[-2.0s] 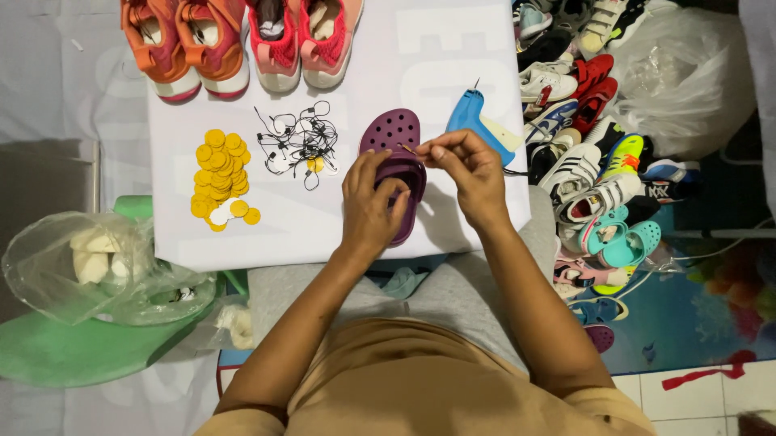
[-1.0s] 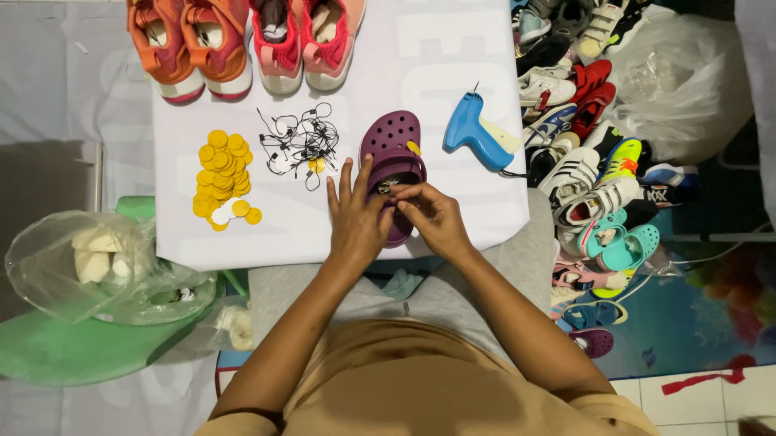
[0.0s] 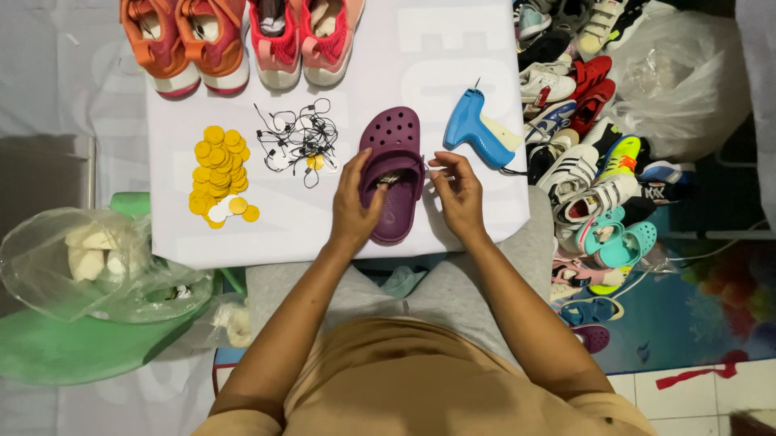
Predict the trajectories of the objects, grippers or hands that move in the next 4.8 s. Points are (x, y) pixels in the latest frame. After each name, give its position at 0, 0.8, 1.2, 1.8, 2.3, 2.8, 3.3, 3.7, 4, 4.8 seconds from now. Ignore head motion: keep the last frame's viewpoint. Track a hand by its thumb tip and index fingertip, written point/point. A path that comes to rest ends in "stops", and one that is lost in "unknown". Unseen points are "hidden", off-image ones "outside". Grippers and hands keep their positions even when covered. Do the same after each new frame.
round yellow tag: (434, 167) hidden hidden (426, 154) (407, 142) (407, 158) (407, 158) (407, 158) (407, 165) (405, 156)
left hand: (382, 186)/(370, 149) (380, 195)/(374, 167) (373, 195)/(369, 169) (370, 195)/(362, 166) (368, 196)/(363, 170) (368, 195)/(364, 172) (370, 194)/(364, 174) (373, 184)/(366, 160) (415, 175)/(407, 156) (401, 153)/(401, 148)
right hand: (433, 171)/(436, 154) (438, 171)/(430, 162) (435, 173)/(428, 164) (422, 178)/(424, 159) (412, 171)/(409, 153) (407, 188)/(405, 170) (398, 211)/(391, 197) (400, 210)/(392, 201) (402, 211)/(397, 203) (409, 175)/(417, 161)

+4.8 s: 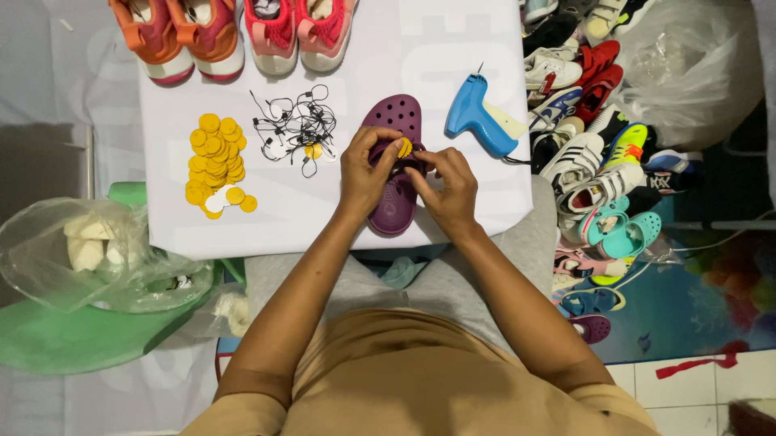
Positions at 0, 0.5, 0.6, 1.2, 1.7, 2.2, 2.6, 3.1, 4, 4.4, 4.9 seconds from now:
pink and coral sneaker: (270, 23) (270, 23) (270, 23) (270, 23) (270, 23) (270, 23) (270, 23) (270, 23) (292, 4) (291, 8) outside
pink and coral sneaker: (326, 21) (326, 21) (326, 21) (326, 21) (326, 21) (326, 21) (326, 21) (326, 21) (343, 5) (341, 7) outside
left hand: (400, 145)/(400, 140) (397, 142)/(397, 137) (397, 142)/(397, 136) (396, 143)/(399, 136) (394, 146)/(396, 138) (375, 142)/(376, 132) (363, 177)/(356, 159) (384, 187)/(360, 154) (336, 19)/(317, 23) (334, 27)/(309, 21) (308, 11)/(308, 19)
right hand: (408, 167)/(416, 153) (412, 179)/(411, 178) (403, 187)/(403, 184) (403, 189)/(403, 185) (406, 188)/(405, 186) (410, 185)/(409, 182) (414, 182)/(428, 170) (408, 182)/(423, 171) (420, 188)/(430, 179) stops

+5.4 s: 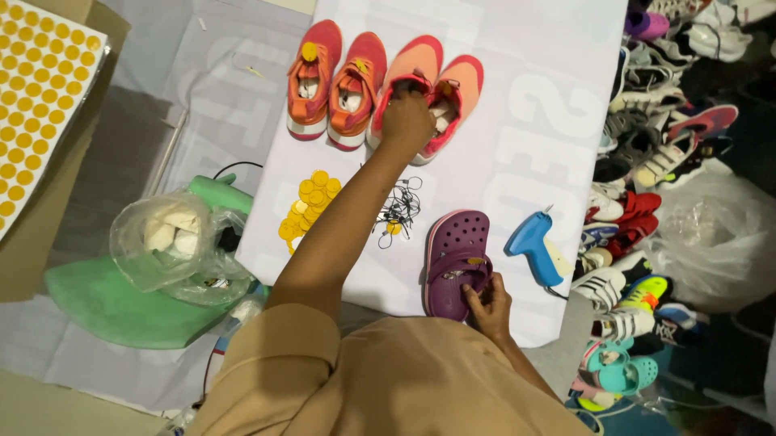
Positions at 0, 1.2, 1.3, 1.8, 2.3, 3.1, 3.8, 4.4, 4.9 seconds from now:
purple clog: (457, 265) (457, 262) (456, 262) (456, 262) (457, 261) (457, 260) (457, 260) (457, 260) (475, 237)
round yellow tag: (475, 262) (475, 262) (475, 262) (475, 262) (475, 262) (475, 262) (475, 262) (475, 262) (511, 227)
left hand: (427, 114)/(413, 105) (429, 130)/(425, 116) (433, 129)/(430, 114) (434, 148)/(426, 124) (447, 140)/(431, 125) (412, 125)/(425, 103) (426, 145)/(430, 125) (433, 147)/(438, 121) (431, 160)/(434, 137)
right hand: (465, 287)/(477, 282) (466, 286)/(477, 277) (466, 285)/(476, 276) (464, 284)/(476, 279) (464, 283)/(476, 278) (463, 283)/(475, 277) (464, 281)/(475, 276) (463, 282)/(474, 276) (484, 252)/(489, 252)

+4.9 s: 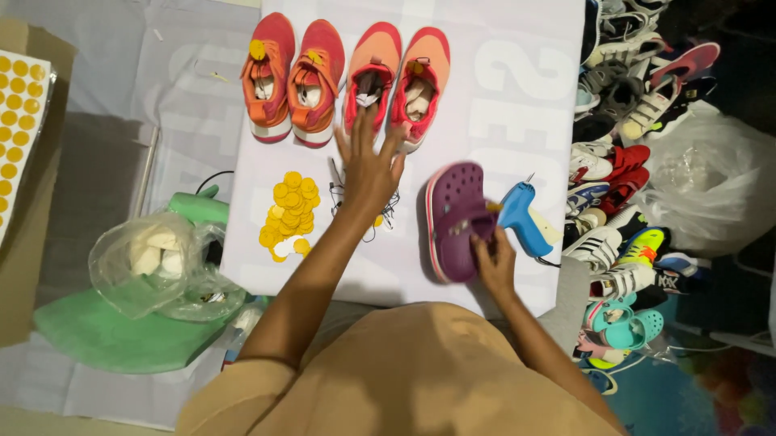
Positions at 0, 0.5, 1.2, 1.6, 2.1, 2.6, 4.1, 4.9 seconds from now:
purple clog: (457, 223) (465, 110) (471, 95) stops
round yellow tag: (493, 207) (496, 90) hidden hidden hidden hidden hidden hidden
left hand: (403, 150)/(402, 126) (372, 270)/(376, 258) (374, 272)/(377, 264) (351, 255)/(343, 238) (328, 240)/(279, 220) (308, 215)/(290, 181) (336, 249)/(331, 240) (378, 272)/(375, 274)
right hand: (472, 235)/(477, 234) (476, 125)/(487, 125) (482, 114)/(495, 105) (470, 166)/(489, 154) (437, 217)/(453, 192) (438, 217)/(452, 196) (437, 216)/(447, 200) (436, 214)/(446, 199)

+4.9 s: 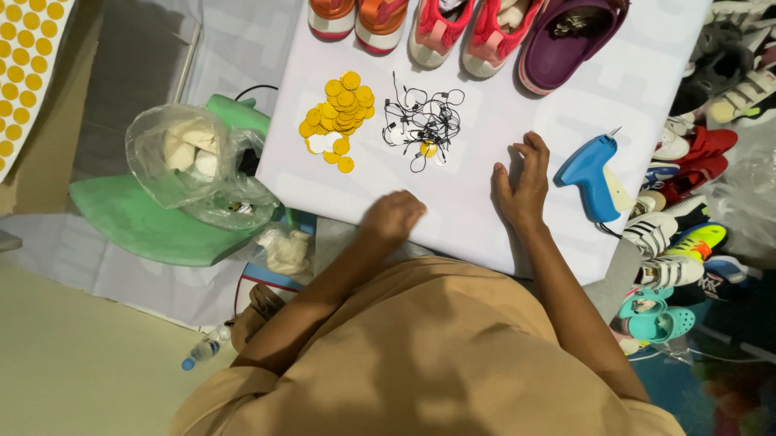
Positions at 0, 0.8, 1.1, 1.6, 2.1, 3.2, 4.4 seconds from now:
left hand: (424, 211)/(419, 213) (448, 255)/(442, 256) (427, 243)/(440, 239) (448, 271)/(462, 225) (541, 263)/(568, 221) (543, 261)/(561, 229) (546, 262)/(564, 232)
right hand: (498, 163)/(513, 146) (505, 169)/(520, 151) (507, 182)/(523, 163) (485, 225)/(503, 192) (597, 303)/(618, 291) (581, 250)/(595, 247) (515, 293)/(533, 294)

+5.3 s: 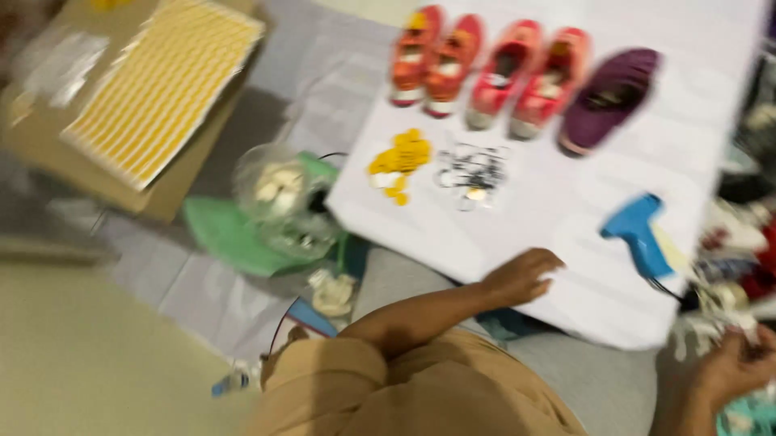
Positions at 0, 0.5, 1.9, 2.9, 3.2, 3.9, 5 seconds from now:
purple clog: outside outside outside outside outside outside (765, 359)
left hand: (547, 281)/(561, 268) (536, 251)/(542, 247) (622, 306)/(640, 309) (591, 312)/(609, 315) (611, 337)/(622, 332) (639, 313)/(649, 305) (615, 298)/(636, 291)
right hand: (732, 333)/(756, 329) (617, 245)/(646, 228) outside outside outside outside (680, 387)/(702, 390)

